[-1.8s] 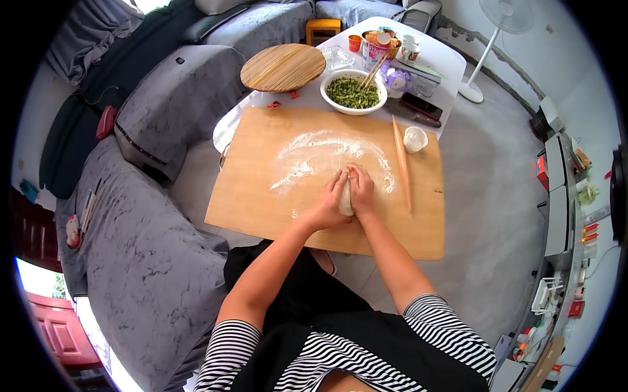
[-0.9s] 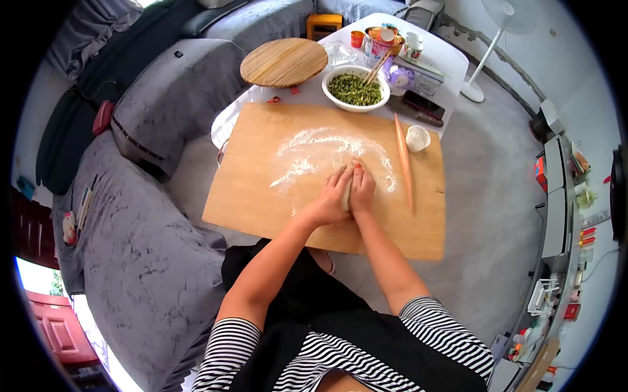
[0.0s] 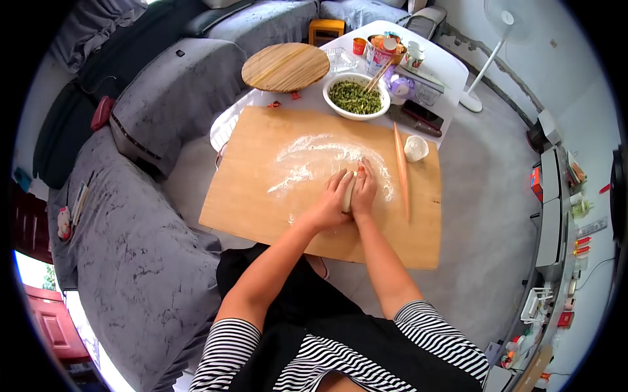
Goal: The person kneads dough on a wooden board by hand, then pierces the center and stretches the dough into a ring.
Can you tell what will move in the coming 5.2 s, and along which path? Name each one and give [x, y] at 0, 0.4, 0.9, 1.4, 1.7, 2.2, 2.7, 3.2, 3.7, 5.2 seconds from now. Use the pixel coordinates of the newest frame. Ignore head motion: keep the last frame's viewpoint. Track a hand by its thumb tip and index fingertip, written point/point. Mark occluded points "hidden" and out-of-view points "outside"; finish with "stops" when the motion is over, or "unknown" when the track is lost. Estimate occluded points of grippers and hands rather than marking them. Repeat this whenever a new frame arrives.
white dough: [348, 195] [351, 196] [352, 191] [355, 196] [353, 191] [355, 198] [360, 206] [330, 194] [321, 205] [318, 197]
left hand: [351, 214]/[352, 174] [355, 212]/[353, 174] [356, 210]/[352, 172] [354, 209]/[355, 172] [351, 209]/[352, 172] [355, 217]/[356, 180] [357, 220]/[359, 180] [337, 216]/[322, 179] [329, 217]/[313, 185] [311, 214]/[299, 197]
right hand: [362, 170]/[362, 161] [364, 170]/[362, 163] [365, 165]/[358, 161] [366, 173]/[357, 169] [367, 165]/[363, 162] [368, 173]/[359, 171] [375, 179]/[361, 174] [362, 155]/[336, 154] [294, 174]/[301, 154] [289, 159]/[293, 143]

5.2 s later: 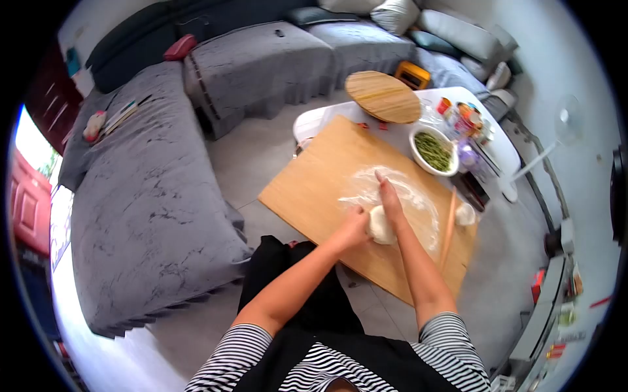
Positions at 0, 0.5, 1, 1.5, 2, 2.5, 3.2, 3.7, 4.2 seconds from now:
white dough: [381, 225] [386, 231] [387, 228] [395, 219] [397, 223] [396, 227] [392, 218] [387, 216] [387, 216]
left hand: [372, 238]/[367, 218] [387, 232]/[376, 214] [392, 226]/[388, 213] [402, 219]/[397, 206] [398, 220]/[398, 205] [400, 225]/[400, 210] [398, 213]/[393, 198] [380, 190]/[374, 182] [407, 190]/[404, 169]
right hand: [374, 183]/[378, 170] [394, 224]/[399, 221] [400, 226]/[399, 216] [402, 219]/[405, 211] [401, 224]/[403, 213] [404, 228]/[403, 214] [403, 204]/[411, 190] [409, 205]/[416, 191] unknown

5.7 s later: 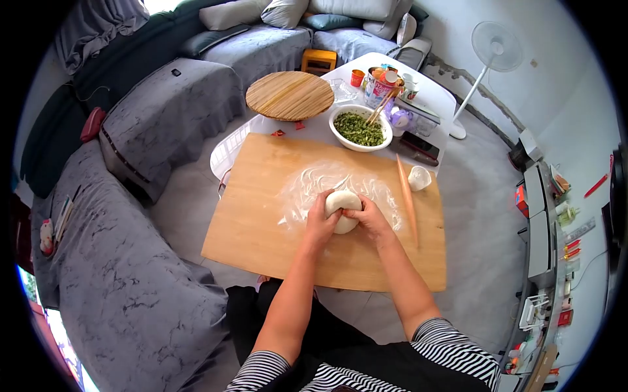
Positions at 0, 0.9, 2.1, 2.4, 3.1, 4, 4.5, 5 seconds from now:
white dough: [343, 211] [349, 215] [350, 218] [353, 220] [357, 223] [358, 224] [359, 232] [360, 226]
left hand: [342, 209]/[333, 191] [345, 212]/[343, 196] [354, 219]/[347, 206] [353, 226]/[350, 206] [353, 225]/[359, 205] [346, 223]/[352, 208] [365, 243]/[364, 214] [349, 227]/[352, 212]
right hand: [344, 210]/[345, 199] [357, 215]/[356, 201] [363, 218]/[358, 201] [369, 219]/[362, 201] [359, 230]/[354, 211] [368, 226]/[370, 214] [362, 237]/[359, 221] [375, 229]/[372, 217]

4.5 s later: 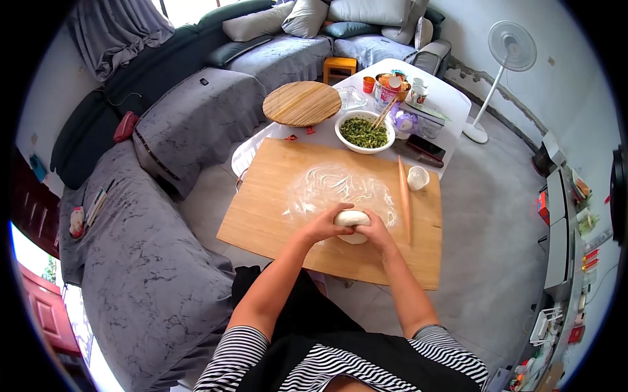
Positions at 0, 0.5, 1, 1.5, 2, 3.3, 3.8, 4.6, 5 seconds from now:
white dough: [352, 225] [352, 219] [353, 230] [350, 226] [337, 228] [274, 204] [340, 219] stops
left hand: [352, 233]/[354, 208] [341, 219]/[343, 205] [355, 233]/[356, 211] [351, 229]/[349, 210] [338, 224]/[336, 215] [267, 199]/[265, 193] [337, 212]/[338, 202] [338, 212]/[329, 205] [337, 210]/[328, 204]
right hand: [352, 228]/[352, 215] [361, 221]/[361, 211] [356, 229]/[350, 218] [360, 222]/[357, 213] [364, 210]/[376, 193] [302, 227]/[302, 202] [344, 214]/[339, 208] [412, 176]/[413, 177] [418, 175]/[418, 174]

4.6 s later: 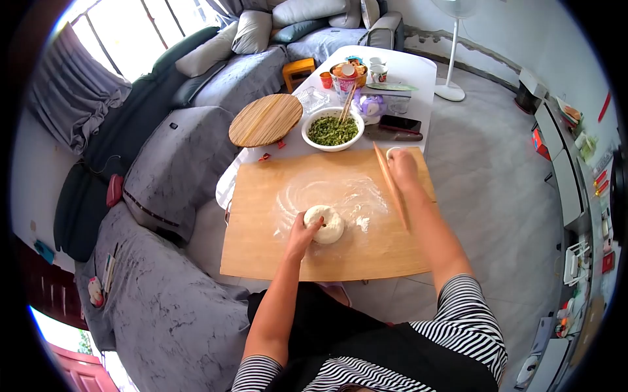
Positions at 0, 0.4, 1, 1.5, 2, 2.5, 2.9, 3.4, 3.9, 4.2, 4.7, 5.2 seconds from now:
white dough: [324, 224] [325, 224] [297, 223] [315, 226] [326, 219] [340, 213] [367, 188] [356, 207] [364, 204] [356, 207] [339, 217] [341, 219]
left hand: [323, 219]/[314, 213] [322, 218]/[312, 213] [288, 220]/[283, 221] [305, 220]/[303, 213] [315, 222]/[312, 205] [327, 217]/[321, 200] [364, 215]/[348, 199] unknown
right hand: [390, 160]/[390, 160] [397, 156]/[397, 154] [326, 218]/[330, 197] [325, 209]/[324, 202] [333, 220]/[328, 209] [345, 213]/[337, 200] [373, 186]/[374, 172] [361, 203]/[360, 189] [372, 204]/[372, 193] [363, 205]/[362, 193] [340, 220]/[337, 202] [347, 222]/[344, 208]

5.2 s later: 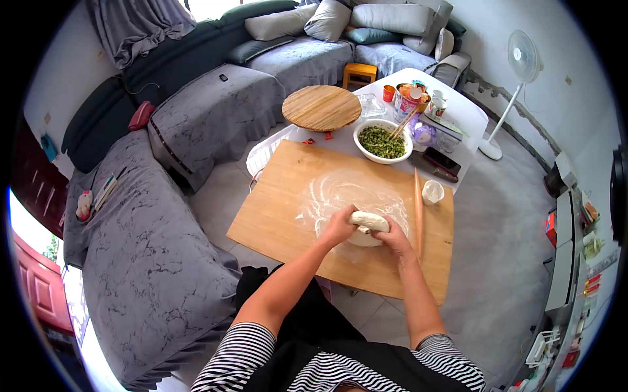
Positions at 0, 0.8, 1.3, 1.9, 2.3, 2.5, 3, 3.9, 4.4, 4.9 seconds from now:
left hand: [360, 225]/[358, 214] [367, 224]/[364, 212] [363, 232]/[369, 212] [358, 226]/[356, 214] [366, 224]/[367, 212] [366, 225]/[361, 210] [359, 220]/[362, 207] [364, 216]/[366, 204] [364, 222]/[361, 208] [364, 222]/[369, 212]
right hand: [373, 232]/[374, 218] [368, 224]/[365, 212] [361, 239]/[360, 227] [365, 235]/[360, 225] [361, 236]/[361, 227] [366, 225]/[364, 214] [362, 234]/[360, 222] [362, 238]/[360, 228] [361, 229]/[357, 223] [359, 235]/[357, 227]

